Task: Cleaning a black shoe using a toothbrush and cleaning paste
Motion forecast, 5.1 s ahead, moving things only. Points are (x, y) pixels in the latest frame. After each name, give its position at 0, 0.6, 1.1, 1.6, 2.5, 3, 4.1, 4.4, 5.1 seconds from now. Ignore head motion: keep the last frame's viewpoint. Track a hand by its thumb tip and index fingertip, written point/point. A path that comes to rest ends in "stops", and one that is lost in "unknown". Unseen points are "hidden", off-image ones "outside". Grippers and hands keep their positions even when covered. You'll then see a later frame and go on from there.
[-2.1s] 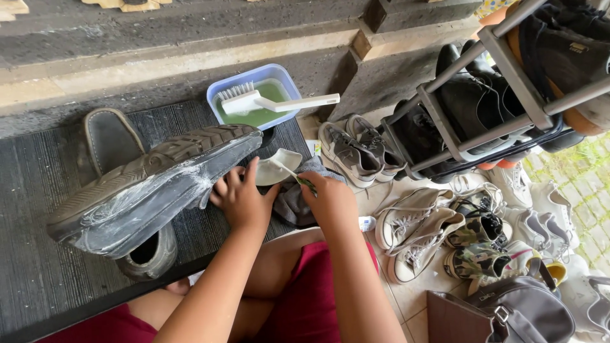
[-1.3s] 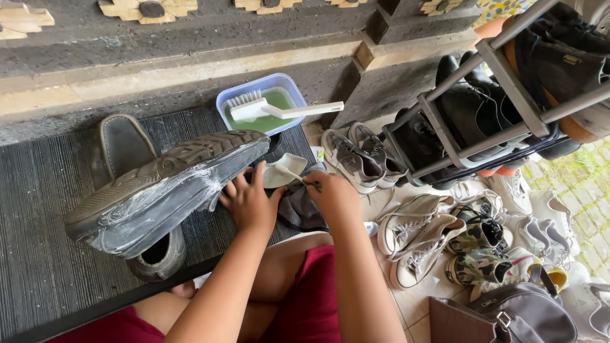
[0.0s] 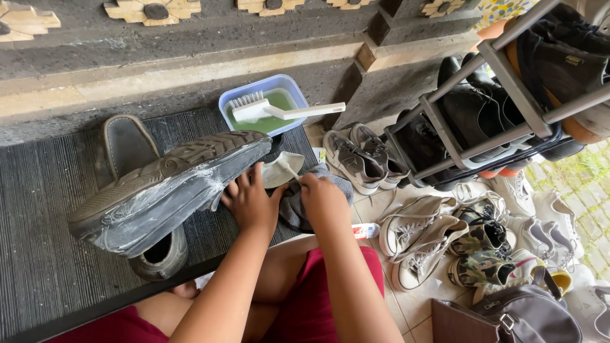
black leather loafer smeared with paste: (167, 193) (167, 192) (170, 189) (171, 187) (175, 177) (180, 177) stops
white and green toothbrush: (298, 178) (279, 190) (288, 191) (263, 194) (149, 242) (163, 232) (140, 235) (176, 206) (166, 209)
left hand: (284, 190)/(260, 168) (281, 191)/(259, 166) (282, 191)/(245, 166) (121, 243)/(171, 224) (90, 221)/(131, 204) (97, 225)/(138, 197) (110, 224)/(144, 206) (99, 219)/(135, 194) (102, 220)/(145, 192)
right hand: (305, 189)/(303, 184) (289, 203)/(286, 200) (298, 200)/(293, 196) (274, 205)/(267, 201) (186, 254)/(163, 242) (195, 244)/(177, 231) (164, 247)/(153, 235) (192, 218)/(177, 202) (179, 224)/(167, 201)

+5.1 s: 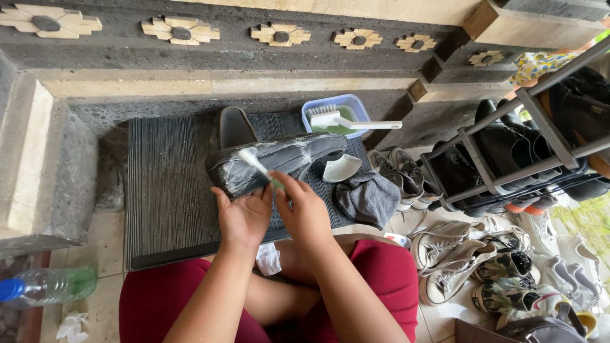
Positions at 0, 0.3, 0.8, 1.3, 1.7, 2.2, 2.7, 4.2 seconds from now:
white and green toothbrush: (271, 178) (257, 190) (279, 182) (241, 180) (241, 189) (239, 197) (255, 178) (248, 197)
left hand: (209, 184)/(243, 169) (213, 188)/(244, 174) (209, 185)/(238, 169) (217, 187)/(242, 174) (212, 182)/(239, 180) (224, 187)/(247, 187) (217, 184)/(247, 173) (224, 189)/(233, 183)
right hand: (278, 191)/(273, 172) (266, 203)/(259, 189) (285, 196)/(280, 182) (256, 200)/(258, 198) (261, 204)/(252, 197) (259, 214)/(254, 208) (264, 196)/(259, 182) (281, 229)/(268, 209)

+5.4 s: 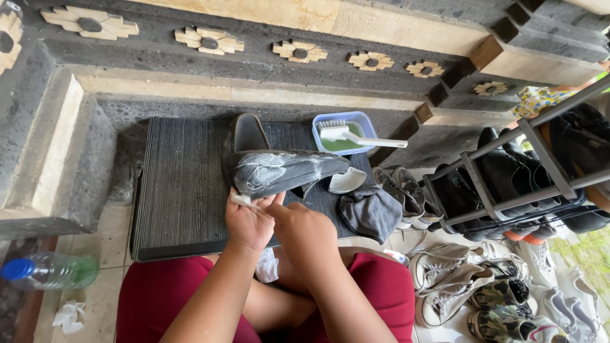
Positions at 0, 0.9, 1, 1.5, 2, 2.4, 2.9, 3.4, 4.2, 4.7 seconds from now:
black leather loafer smeared with paste: (286, 171) (283, 168) (285, 167) (285, 166) (284, 166) (283, 168) (232, 133) (252, 157) (249, 162) (202, 139)
white and green toothbrush: (260, 210) (255, 184) (256, 174) (254, 166) (252, 186) (256, 186) (301, 200) (335, 213) (361, 216) (359, 211)
left hand: (230, 185)/(248, 172) (234, 185)/(251, 179) (235, 184)/(252, 179) (238, 187)/(259, 182) (238, 186)/(258, 181) (234, 184)/(246, 177) (194, 166)/(208, 140) (221, 184)/(238, 162) (245, 215)/(268, 192) (299, 220)/(312, 203)
right hand: (287, 229)/(273, 215) (281, 200)/(268, 192) (282, 196)/(265, 182) (280, 187)/(264, 180) (271, 196)/(259, 188) (275, 204)/(264, 187) (309, 214)/(305, 194) (337, 223)/(339, 207) (363, 226)/(366, 214) (364, 221)/(363, 213)

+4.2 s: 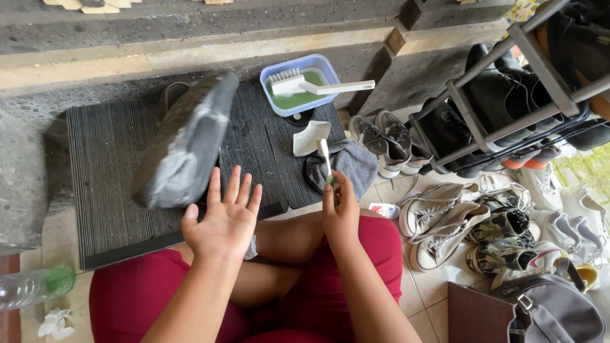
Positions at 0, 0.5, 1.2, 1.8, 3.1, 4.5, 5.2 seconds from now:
black leather loafer smeared with paste: (187, 141) (125, 133) stops
white and green toothbrush: (330, 177) (332, 169) (332, 156) (266, 150) (274, 158) stops
red and white toothpaste tube: (384, 210) (384, 210) (384, 210) (384, 210) (389, 213) (373, 146) (285, 160)
left hand: (189, 202)/(215, 171) (256, 196)/(271, 173) (299, 162)/(292, 137) (253, 158)/(248, 141) (378, 211)/(376, 199) (352, 161)/(349, 157) (265, 167)/(270, 158)
right hand: (332, 188)/(334, 175) (334, 182)/(333, 173) (332, 169)/(327, 159) (264, 166)/(270, 147) (385, 217)/(391, 207) (366, 166)/(365, 146) (317, 138)/(312, 147)

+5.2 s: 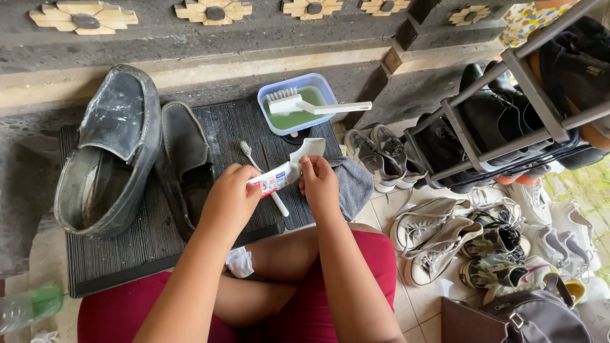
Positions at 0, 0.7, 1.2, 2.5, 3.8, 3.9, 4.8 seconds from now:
red and white toothpaste tube: (273, 179) (279, 177) (253, 192) (306, 171) (320, 153) (319, 155) (315, 161)
left hand: (252, 187)/(257, 178) (280, 183)/(274, 179) (269, 181)/(264, 183) (291, 157)/(305, 160) (304, 150)/(308, 144) (304, 150)/(308, 145) (299, 150)/(307, 148)
right hand: (306, 156)/(301, 164) (305, 157)/(295, 164) (296, 161)/(289, 160) (315, 168)/(308, 149) (316, 146)/(311, 150) (315, 145)/(310, 150) (313, 151)/(309, 148)

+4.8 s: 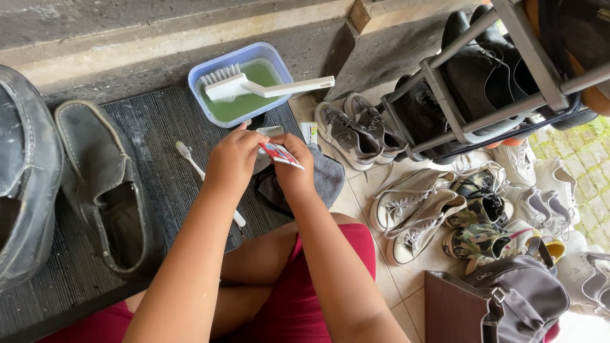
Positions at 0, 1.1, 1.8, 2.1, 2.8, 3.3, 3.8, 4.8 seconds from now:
red and white toothpaste tube: (278, 153) (269, 162) (271, 157) (274, 152) (272, 141) (260, 132) (225, 139) (190, 130)
left hand: (256, 144)/(264, 141) (258, 140)/(266, 134) (252, 136)/(260, 137) (252, 136)/(256, 139) (255, 134)/(261, 131) (242, 132)/(251, 124) (222, 140)/(224, 138) (214, 153)/(215, 159)
right hand: (273, 143)/(268, 140) (270, 147)/(270, 137) (272, 145)/(271, 137) (269, 146)/(271, 138) (275, 139)/(271, 126) (271, 152)/(274, 148) (225, 182)/(227, 179) (233, 164)/(233, 152)

